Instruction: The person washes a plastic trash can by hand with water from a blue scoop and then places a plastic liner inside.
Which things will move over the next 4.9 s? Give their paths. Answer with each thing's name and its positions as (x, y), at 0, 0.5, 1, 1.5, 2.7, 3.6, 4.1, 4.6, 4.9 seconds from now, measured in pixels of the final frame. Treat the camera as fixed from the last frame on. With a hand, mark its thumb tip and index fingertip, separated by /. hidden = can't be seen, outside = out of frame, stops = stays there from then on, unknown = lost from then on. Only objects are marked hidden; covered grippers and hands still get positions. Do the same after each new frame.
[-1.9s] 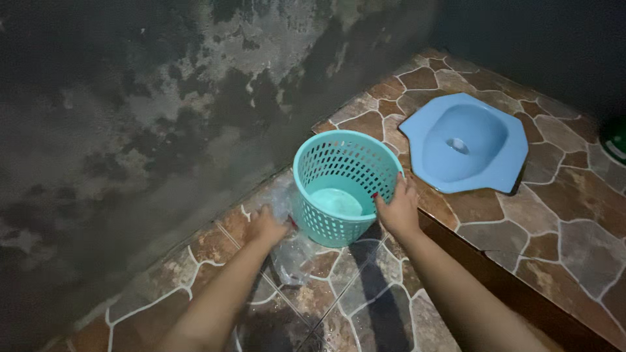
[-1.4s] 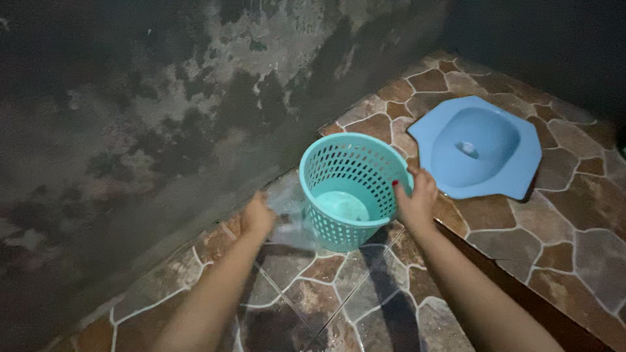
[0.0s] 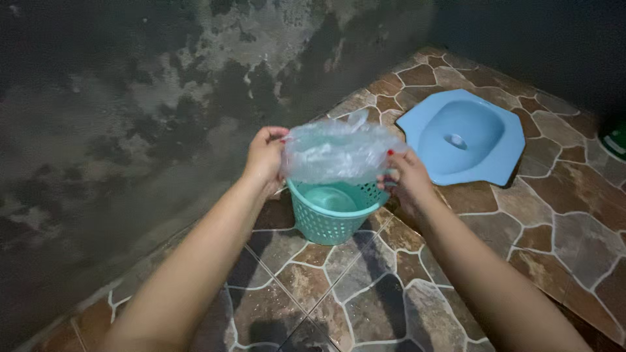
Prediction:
teal perforated plastic trash can: (335, 196) (335, 196) (335, 196) (335, 196) (339, 191) (324, 203) (308, 210) (308, 210) (311, 223)
clear plastic liner bag: (338, 152) (333, 178) (321, 182) (318, 199) (348, 204) (343, 212) (314, 211) (313, 212) (322, 214)
left hand: (286, 140)/(287, 131) (278, 173)/(275, 164) (274, 166)/(271, 154) (291, 179)/(292, 159) (329, 237)/(318, 185) (310, 207)/(297, 175) (265, 188)/(264, 172) (257, 184)/(254, 170) (256, 188)/(257, 178)
right hand: (391, 155)/(388, 155) (382, 183)/(382, 186) (350, 169)/(351, 174) (346, 213)/(353, 210) (391, 192)/(394, 191) (382, 185)/(381, 185) (360, 179)/(365, 173) (343, 175)/(344, 168) (348, 171)/(353, 170)

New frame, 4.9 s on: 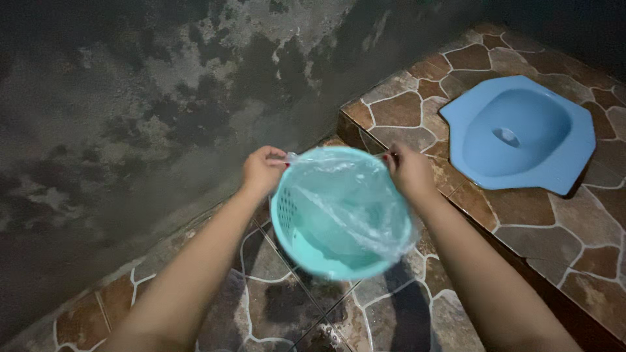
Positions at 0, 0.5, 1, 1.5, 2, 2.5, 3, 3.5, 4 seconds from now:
teal perforated plastic trash can: (339, 212) (344, 233) (344, 227) (344, 227) (344, 227) (344, 227) (344, 227) (344, 227) (349, 227)
clear plastic liner bag: (350, 202) (350, 228) (345, 234) (340, 226) (346, 225) (346, 226) (344, 224) (351, 227) (337, 176)
left hand: (282, 167)/(283, 156) (299, 178)/(290, 133) (331, 272)/(323, 242) (298, 281)/(300, 224) (346, 256)/(342, 250) (370, 292)/(364, 281) (312, 265)/(323, 229) (327, 199)/(326, 183) (311, 184)/(290, 171)
right hand: (385, 159)/(390, 157) (382, 174)/(391, 154) (354, 262)/(342, 230) (374, 255)/(362, 223) (358, 234)/(342, 217) (352, 209)/(337, 188) (368, 264)/(347, 233) (384, 191)/(387, 176) (408, 242)/(413, 217)

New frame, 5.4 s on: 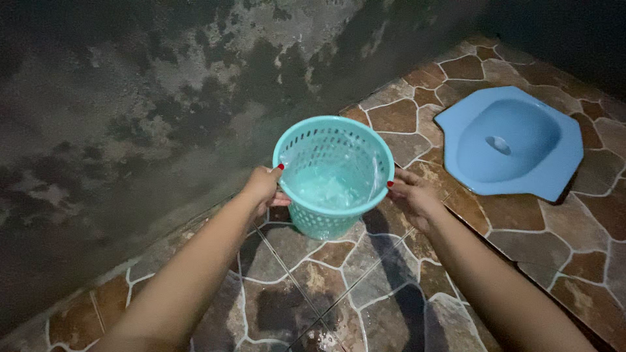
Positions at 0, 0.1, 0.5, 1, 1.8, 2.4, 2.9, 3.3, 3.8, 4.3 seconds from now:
teal perforated plastic trash can: (331, 178) (330, 175) (317, 156) (316, 147) (343, 129) (343, 129) hidden hidden hidden hidden
left hand: (283, 167)/(288, 177) (281, 165)/(286, 174) (270, 151)/(275, 158) (269, 143)/(270, 150) (427, 161)/(423, 105) outside outside outside outside outside
right hand: (391, 182)/(388, 171) (389, 178)/(387, 163) (374, 155)/(370, 144) (373, 144)/(367, 134) (449, 170)/(499, 152) outside outside outside outside outside

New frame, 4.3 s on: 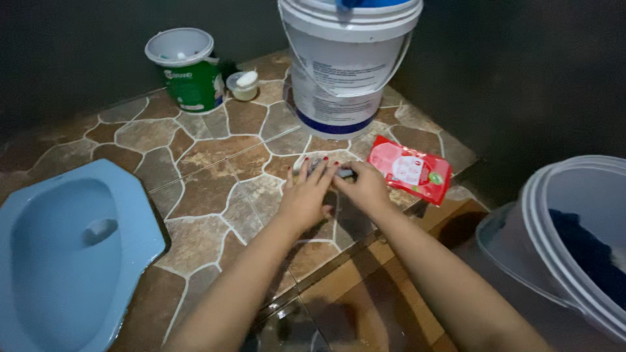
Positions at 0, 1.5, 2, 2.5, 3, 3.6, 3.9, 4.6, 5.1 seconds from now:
gray scrub brush with yellow bristles: (335, 172) (325, 170) (326, 167) (329, 142) outside hidden hidden hidden hidden
red detergent pouch: (410, 169) (412, 164) (393, 151) (368, 151) (449, 102) hidden hidden hidden hidden
left hand: (328, 211)/(334, 165) (326, 184)/(320, 159) (330, 173)/(319, 147) (331, 152)/(315, 126) (423, 33)/outside unknown
right hand: (334, 179)/(343, 167) (432, 188)/(452, 179) (412, 146)/(411, 144) (398, 135)/(394, 127) (536, 47)/(529, 37) unknown

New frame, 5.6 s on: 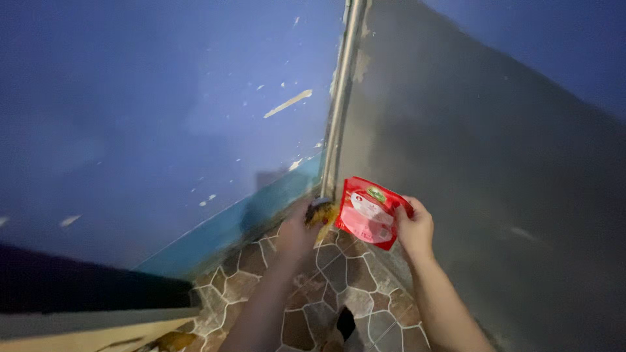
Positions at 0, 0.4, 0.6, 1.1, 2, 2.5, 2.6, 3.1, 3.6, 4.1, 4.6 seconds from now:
gray scrub brush with yellow bristles: (322, 217) (333, 175) (341, 163) (348, 151) (345, 155) (348, 150) (346, 151) (342, 145) (346, 143) stops
red detergent pouch: (372, 212) (376, 176) (375, 164) (373, 158) (373, 167) (370, 162) (370, 169) (366, 160) (366, 160) (367, 155) (361, 159)
left hand: (322, 220)/(311, 195) (334, 197)/(325, 176) (344, 184)/(337, 166) (354, 165)/(356, 149) (346, 162)/(344, 146) (348, 156)/(345, 141) (347, 157)/(344, 143) (341, 157)/(335, 139) (345, 161)/(342, 146) (341, 163)/(339, 147) (358, 186)/(362, 164)
right hand: (399, 204)/(396, 200) (400, 180)/(396, 177) (399, 169)/(398, 165) (396, 163)/(396, 161) (396, 170)/(397, 163) (386, 180)/(387, 172) (381, 190)/(381, 184) (362, 195)/(368, 181) (362, 191)/(373, 176) (366, 185)/(377, 170) (381, 194)/(399, 181)

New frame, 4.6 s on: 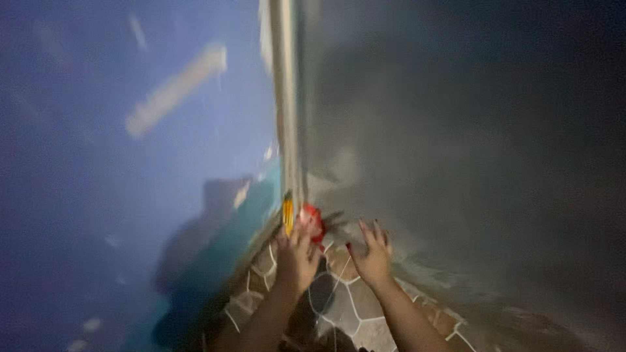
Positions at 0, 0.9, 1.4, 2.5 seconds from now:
left hand: (316, 251)/(308, 219) (510, 349)/(536, 313) outside outside
right hand: (347, 246)/(362, 219) outside outside unknown

